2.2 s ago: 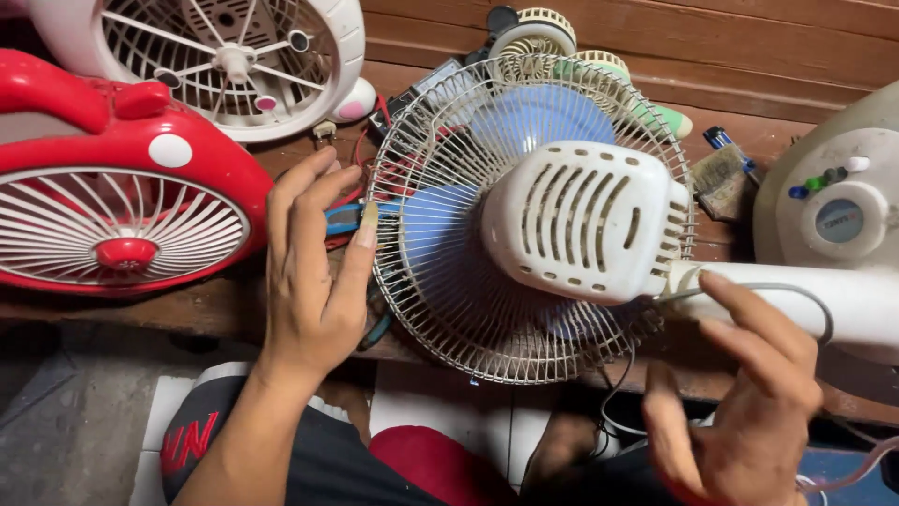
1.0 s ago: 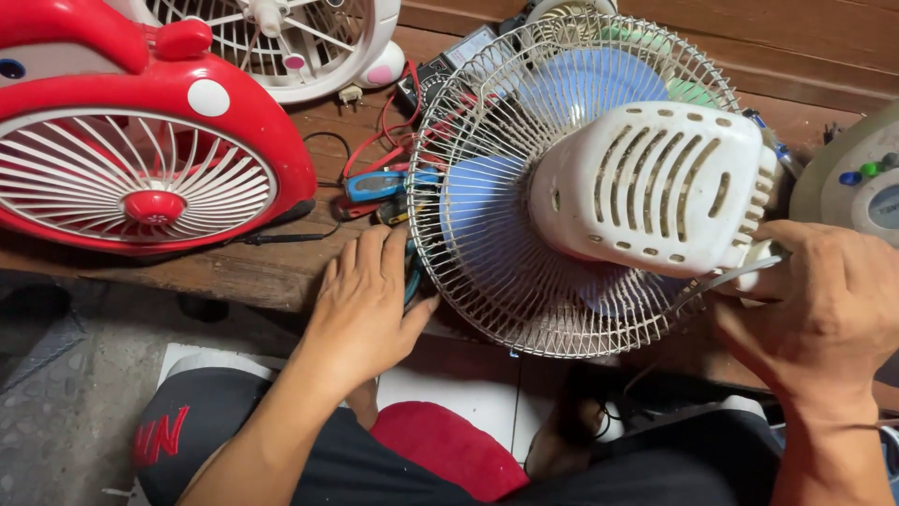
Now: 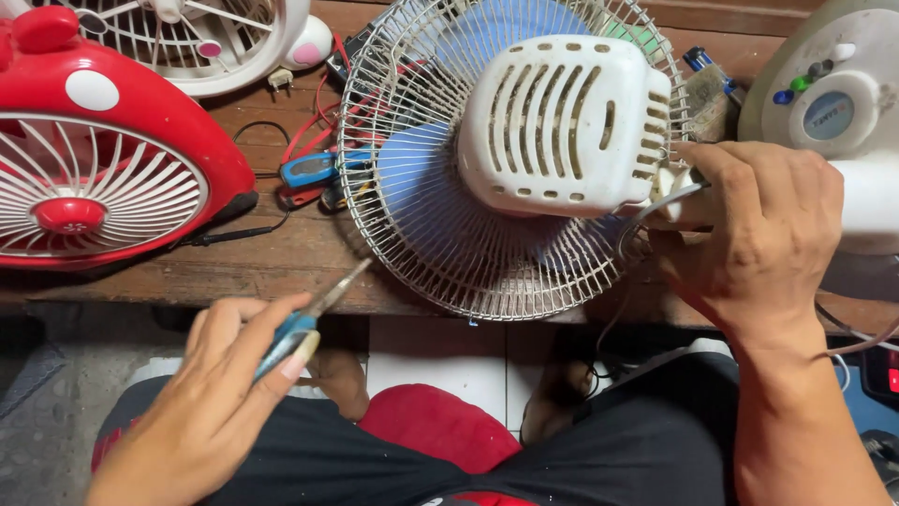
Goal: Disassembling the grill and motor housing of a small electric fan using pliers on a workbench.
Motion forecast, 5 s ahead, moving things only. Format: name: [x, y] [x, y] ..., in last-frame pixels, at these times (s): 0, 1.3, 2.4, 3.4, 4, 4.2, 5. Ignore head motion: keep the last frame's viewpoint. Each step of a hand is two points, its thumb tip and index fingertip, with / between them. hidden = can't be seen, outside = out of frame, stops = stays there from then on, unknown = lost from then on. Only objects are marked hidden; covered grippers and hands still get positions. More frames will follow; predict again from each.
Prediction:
needle-nose pliers with teal and black handles: [302, 326] [553, 350] [480, 402] [481, 406] [484, 390] [508, 379] [480, 409]
left hand: [296, 368]/[310, 299] [457, 387]/[460, 336] [450, 313]/[448, 304] stops
right hand: [661, 200]/[690, 149] [528, 379]/[520, 349] [486, 411]/[456, 435] [487, 407]/[452, 426] [477, 406]/[480, 406] [499, 410]/[521, 359] [480, 417]/[439, 435]

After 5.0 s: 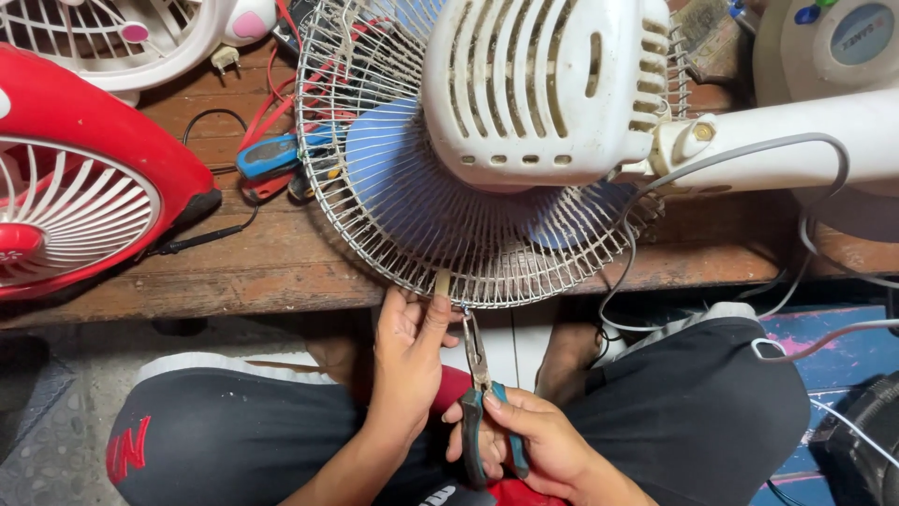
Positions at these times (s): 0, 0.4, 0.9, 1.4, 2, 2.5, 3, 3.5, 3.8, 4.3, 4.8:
needle-nose pliers with teal and black handles: [482, 391] [486, 382] [508, 361] [503, 371] [526, 371] [501, 373] [507, 367] [512, 362] stops
left hand: [442, 295]/[442, 285] [445, 295]/[443, 283] [441, 293]/[438, 277] [444, 292]/[442, 282] [482, 313]/[472, 322] [463, 309]/[447, 313] [433, 291]/[456, 314] [462, 303]/[454, 308] [466, 308]/[456, 315] [462, 300]/[471, 319] [448, 303]/[470, 317]
right hand: [485, 396]/[445, 417] [487, 384]/[452, 407] [500, 384]/[524, 335] [508, 388]/[500, 351] [520, 379]/[498, 365] [497, 382]/[478, 377] unknown

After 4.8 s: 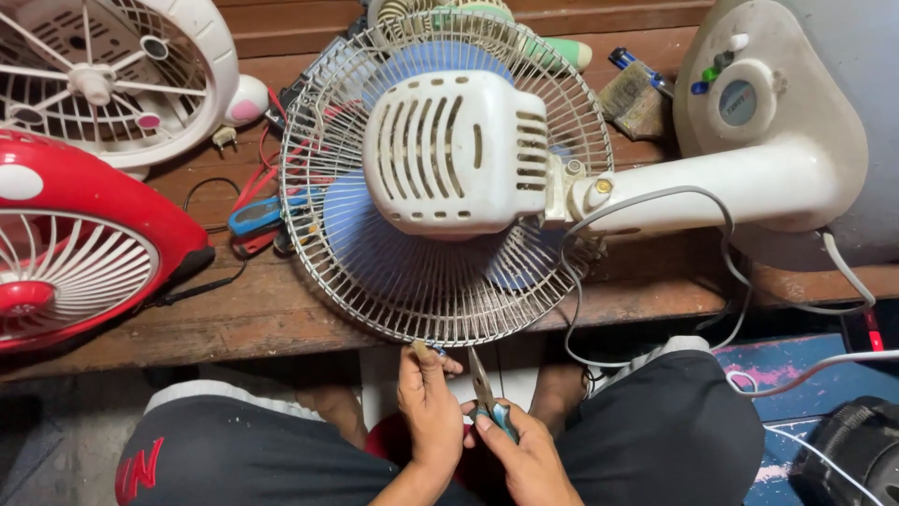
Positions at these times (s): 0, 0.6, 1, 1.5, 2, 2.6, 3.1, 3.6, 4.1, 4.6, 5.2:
needle-nose pliers with teal and black handles: [489, 408] [477, 410] [469, 409] [471, 405] [495, 393] [475, 410] [462, 418] [473, 411] [489, 419] [485, 395] [493, 394]
left hand: [422, 347]/[445, 360] [429, 351]/[436, 362] [416, 351]/[433, 361] [419, 353]/[431, 363] [426, 367]/[439, 354] [452, 359]/[431, 354] [447, 359]/[431, 358] [438, 342]/[430, 352] [437, 343]/[431, 355] [419, 340]/[419, 348] [433, 336]/[419, 352]
right hand: [480, 418]/[461, 408] [473, 423]/[474, 444] [468, 423]/[465, 404] [467, 421]/[471, 396] [516, 413]/[519, 365] [478, 453]/[485, 400] [468, 414]/[460, 427] [489, 424]/[491, 444] [490, 445]/[504, 441] [484, 410]/[529, 429] [490, 408]/[533, 424]

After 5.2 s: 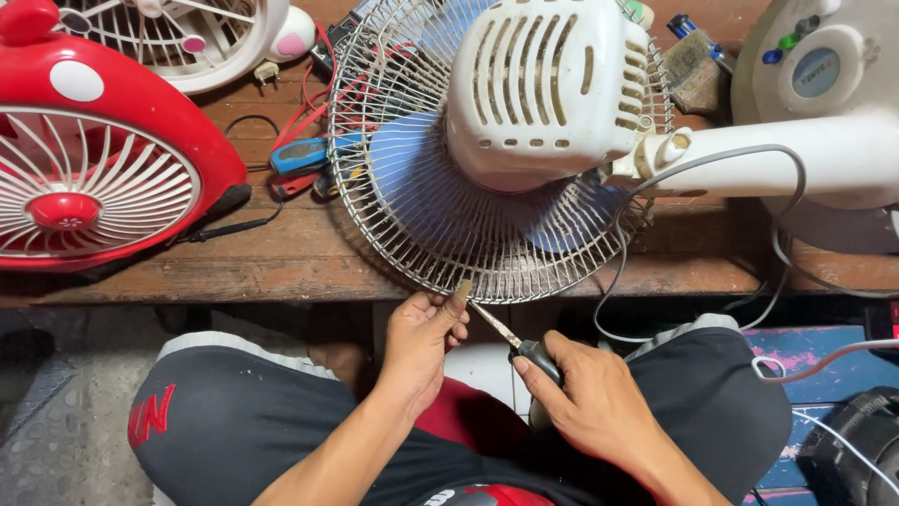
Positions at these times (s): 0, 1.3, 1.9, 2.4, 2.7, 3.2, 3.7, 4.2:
needle-nose pliers with teal and black handles: [524, 350] [512, 377] [552, 354] [555, 357] [576, 337] [687, 288] [792, 298] [861, 236]
small twisted wire tie: hidden [452, 330] [489, 313] [418, 270] [380, 248] [324, 214] hidden hidden
left hand: [467, 290]/[451, 306] [449, 281]/[463, 302] [478, 328]/[487, 323] [489, 314]/[493, 322] [366, 240]/[359, 243] [317, 226]/[311, 222] [305, 206]/[292, 173] [343, 49]/[319, 40]
right hand: [520, 363]/[563, 381] [514, 396]/[544, 396] [550, 376]/[589, 381] [550, 373]/[588, 382] [565, 363]/[594, 363] [669, 303]/[656, 284] [766, 302]/[775, 320] [842, 250]/[800, 231]

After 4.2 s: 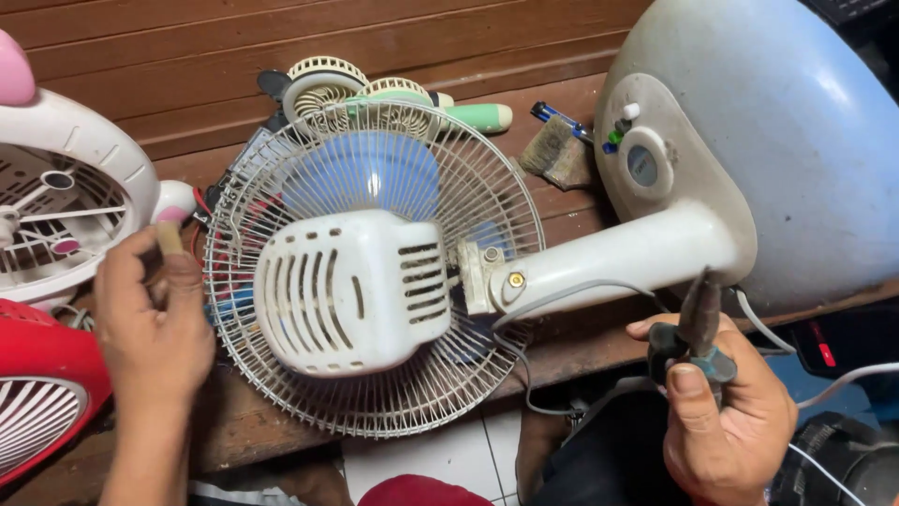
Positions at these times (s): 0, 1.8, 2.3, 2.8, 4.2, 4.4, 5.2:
needle-nose pliers with teal and black handles: [694, 344] hidden hidden [691, 352] [489, 180] [492, 178] [532, 173]
left hand: [181, 255]/[168, 239] [182, 273]/[201, 271] [206, 272]/[212, 289] [185, 268]/[198, 284] [182, 293]/[195, 293] [195, 295]/[197, 296] [200, 288]/[208, 304]

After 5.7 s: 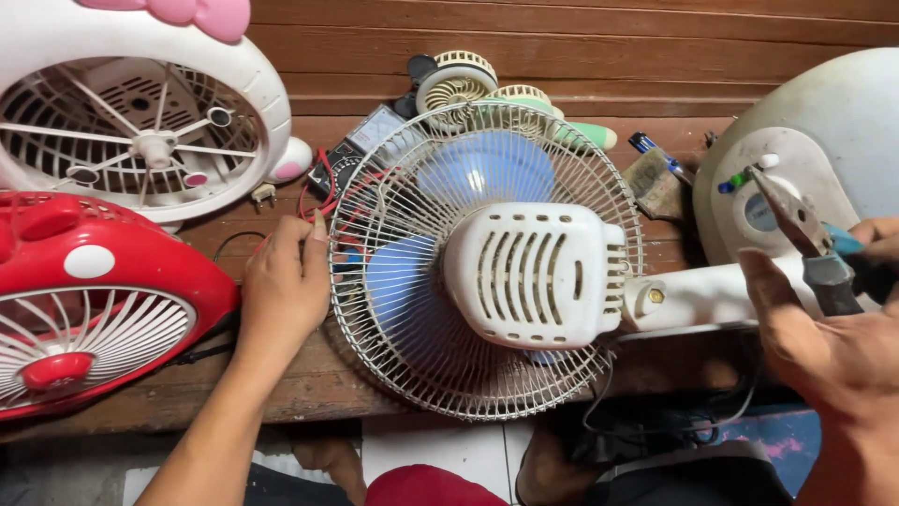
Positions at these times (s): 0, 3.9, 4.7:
needle-nose pliers with teal and black handles: [822, 256] [772, 278] [766, 278]
left hand: [316, 234]/[312, 247] [346, 255]/[339, 279] [339, 251]/[334, 271]
right hand: [754, 253]/[841, 256] [729, 305]/[758, 240] [728, 310]/[754, 242]

